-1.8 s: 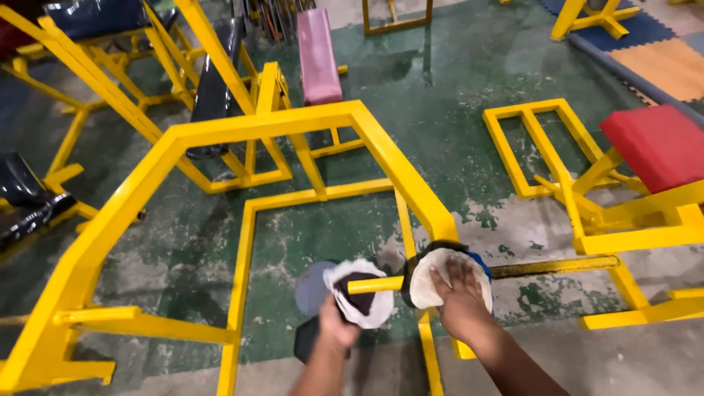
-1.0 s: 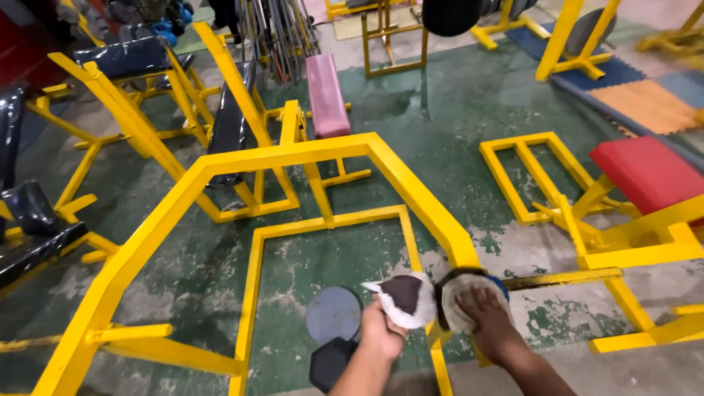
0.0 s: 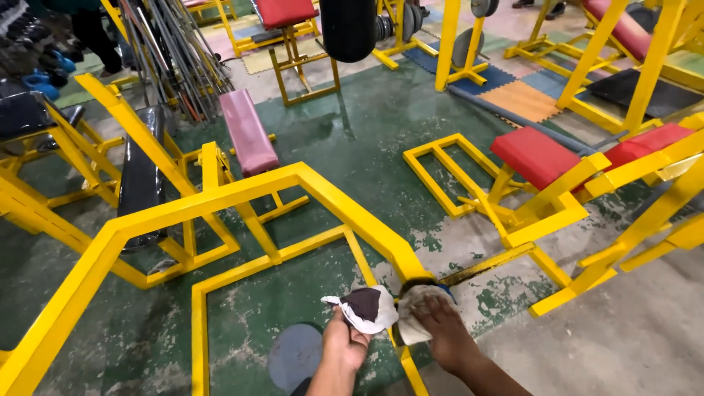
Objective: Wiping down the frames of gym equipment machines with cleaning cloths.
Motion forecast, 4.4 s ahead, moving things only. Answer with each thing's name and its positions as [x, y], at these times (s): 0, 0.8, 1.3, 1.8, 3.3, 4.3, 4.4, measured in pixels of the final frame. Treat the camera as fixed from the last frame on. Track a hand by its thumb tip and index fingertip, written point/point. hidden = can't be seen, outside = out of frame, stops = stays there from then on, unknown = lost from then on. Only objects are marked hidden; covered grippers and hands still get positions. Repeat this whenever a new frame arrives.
dark purple cloth with white edge: [365, 307] [422, 268] [473, 262] [479, 252] [472, 248] [414, 288] [420, 296]
beige, black and blue cloth bundle: [425, 310] [497, 258] [511, 243] [510, 250] [499, 264] [461, 273] [460, 270]
left hand: [337, 307]/[351, 302] [419, 272]/[420, 265] [490, 287]/[482, 257] [499, 255]/[466, 261] [464, 258]/[461, 260] [447, 293]/[420, 278] [449, 306]/[424, 289]
right hand: [428, 332]/[413, 307] [513, 279]/[484, 256] [526, 265]/[496, 244] [533, 266]/[497, 246] [512, 277]/[488, 254] [464, 284]/[444, 266] [464, 286]/[443, 266]

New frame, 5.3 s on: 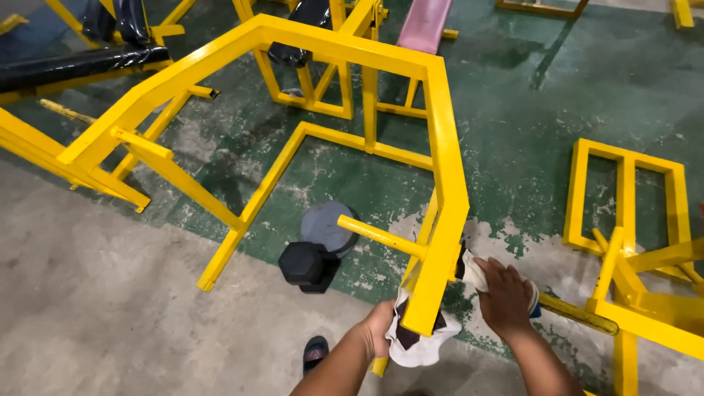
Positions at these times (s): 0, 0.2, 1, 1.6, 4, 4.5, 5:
dark purple cloth with white edge: [418, 338] [417, 336] [367, 275] [410, 288] hidden hidden outside
beige, black and blue cloth bundle: [493, 280] [492, 280] [419, 274] [506, 310] hidden hidden hidden
left hand: [409, 302]/[432, 311] [405, 314]/[425, 312] [358, 275]/[375, 274] [388, 295]/[394, 278] unknown
right hand: [483, 292]/[479, 260] [487, 295]/[478, 260] [423, 311]/[408, 271] [509, 339]/[485, 300] unknown

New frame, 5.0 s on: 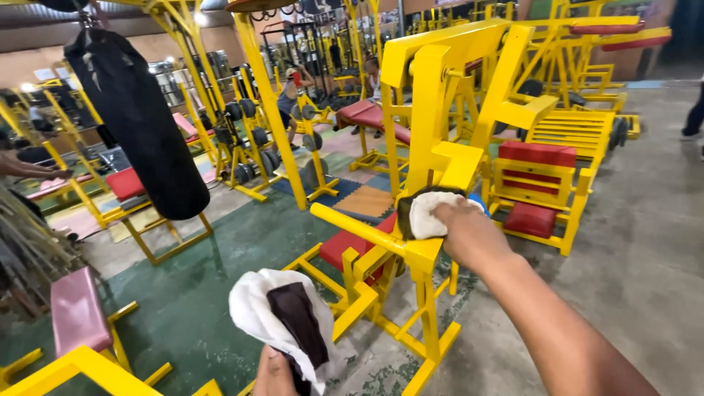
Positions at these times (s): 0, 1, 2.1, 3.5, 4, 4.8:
dark purple cloth with white edge: [286, 322] [361, 233] [435, 197] [341, 246] [293, 228] [403, 237]
beige, black and blue cloth bundle: [436, 213] [439, 168] [445, 167] [429, 182] [430, 183] [410, 207]
left hand: [273, 349]/[287, 326] [372, 254]/[367, 239] [463, 189]/[438, 184] [327, 244]/[333, 255] [313, 231]/[278, 226] [444, 237]/[417, 227]
right hand: [454, 235]/[435, 213] [464, 184]/[439, 167] [459, 186]/[440, 170] [444, 205]/[428, 185] [447, 208]/[428, 189] [424, 223]/[405, 203]

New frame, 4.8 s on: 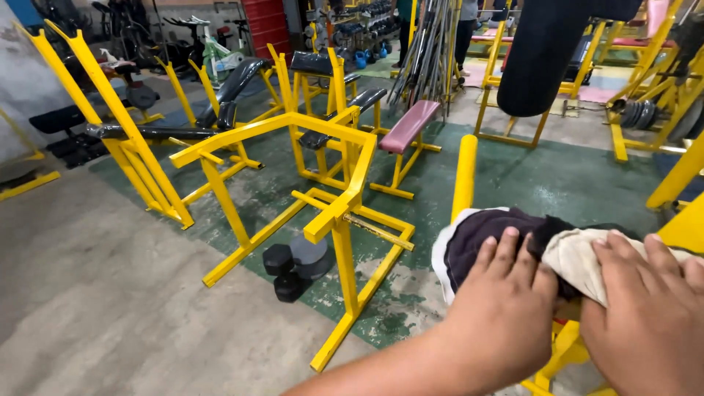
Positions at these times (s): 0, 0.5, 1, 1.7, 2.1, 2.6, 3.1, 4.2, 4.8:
dark purple cloth with white edge: [495, 247] [485, 224] [495, 151] [432, 266] [444, 309] [501, 296] [605, 283] [550, 299] outside
beige, black and blue cloth bundle: [611, 262] [615, 271] [659, 304] [696, 322] [678, 324] [668, 313] outside outside outside
left hand: [547, 316]/[539, 267] [475, 243]/[459, 210] [494, 177]/[475, 140] [419, 259]/[440, 254] [432, 313]/[455, 305] [555, 330]/[538, 281] [656, 340]/[628, 278] [552, 303]/[564, 293] outside
right hand: [606, 303]/[607, 247] [613, 313]/[613, 255] [598, 329]/[605, 264] [630, 330]/[633, 274] [622, 330]/[617, 278] [670, 353]/[621, 293] outside outside outside

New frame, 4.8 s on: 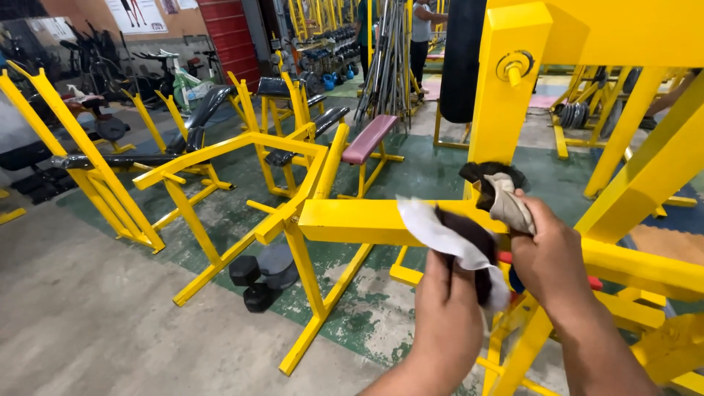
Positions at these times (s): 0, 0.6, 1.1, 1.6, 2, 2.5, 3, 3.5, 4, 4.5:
dark purple cloth with white edge: [456, 247] [471, 201] [475, 205] [467, 202] [441, 161] [439, 77] [474, 130] [502, 77] [539, 115] [543, 168]
beige, black and blue cloth bundle: [500, 196] [534, 216] [511, 264] [556, 231] [532, 160] [500, 201] [518, 209] [535, 203] [547, 212] [546, 217]
left hand: [467, 262]/[471, 235] [492, 238]/[480, 195] [488, 240]/[478, 195] [492, 231]/[474, 196] [429, 178]/[441, 181] [449, 102]/[444, 80] [479, 141]/[471, 128] [509, 119]/[480, 76] [534, 162]/[549, 115] [513, 173]/[542, 162]
right hand: [527, 240]/[516, 197] [527, 234]/[529, 215] [519, 238]/[510, 222] [552, 250]/[561, 237] [534, 200]/[561, 150] [467, 229]/[473, 191] [470, 232]/[475, 200] [474, 216]/[479, 193] [493, 202]/[490, 177] [470, 216]/[482, 204]

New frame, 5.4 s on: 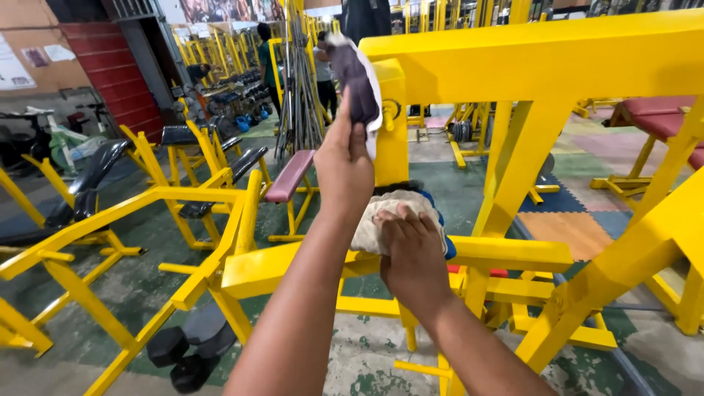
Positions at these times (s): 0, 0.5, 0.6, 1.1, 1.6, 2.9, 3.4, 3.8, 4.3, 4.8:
dark purple cloth with white edge: [355, 86] [352, 175] [363, 186] [369, 198] [367, 197] [332, 193] [349, 219] [246, 245] [324, 243] [242, 294]
beige, black and blue cloth bundle: [403, 221] [422, 204] [441, 199] [406, 118] [414, 209] [383, 237] [413, 224] [391, 229] [395, 229] [382, 231]
left hand: [361, 127]/[353, 92] [348, 203]/[355, 186] [349, 221]/[358, 195] [361, 229]/[376, 207] [355, 226]/[370, 207] [325, 217]/[322, 189] [339, 262]/[357, 228] [236, 289]/[238, 252] [345, 287]/[353, 265] [265, 296]/[249, 288]
right hand: [386, 251]/[376, 219] [435, 216]/[436, 210] [462, 197]/[466, 191] [394, 142]/[400, 119] [414, 226]/[406, 212] [375, 273]/[365, 257] [395, 265]/[390, 248] [404, 264]/[375, 236] [398, 264]/[380, 235] [399, 269]/[371, 234]

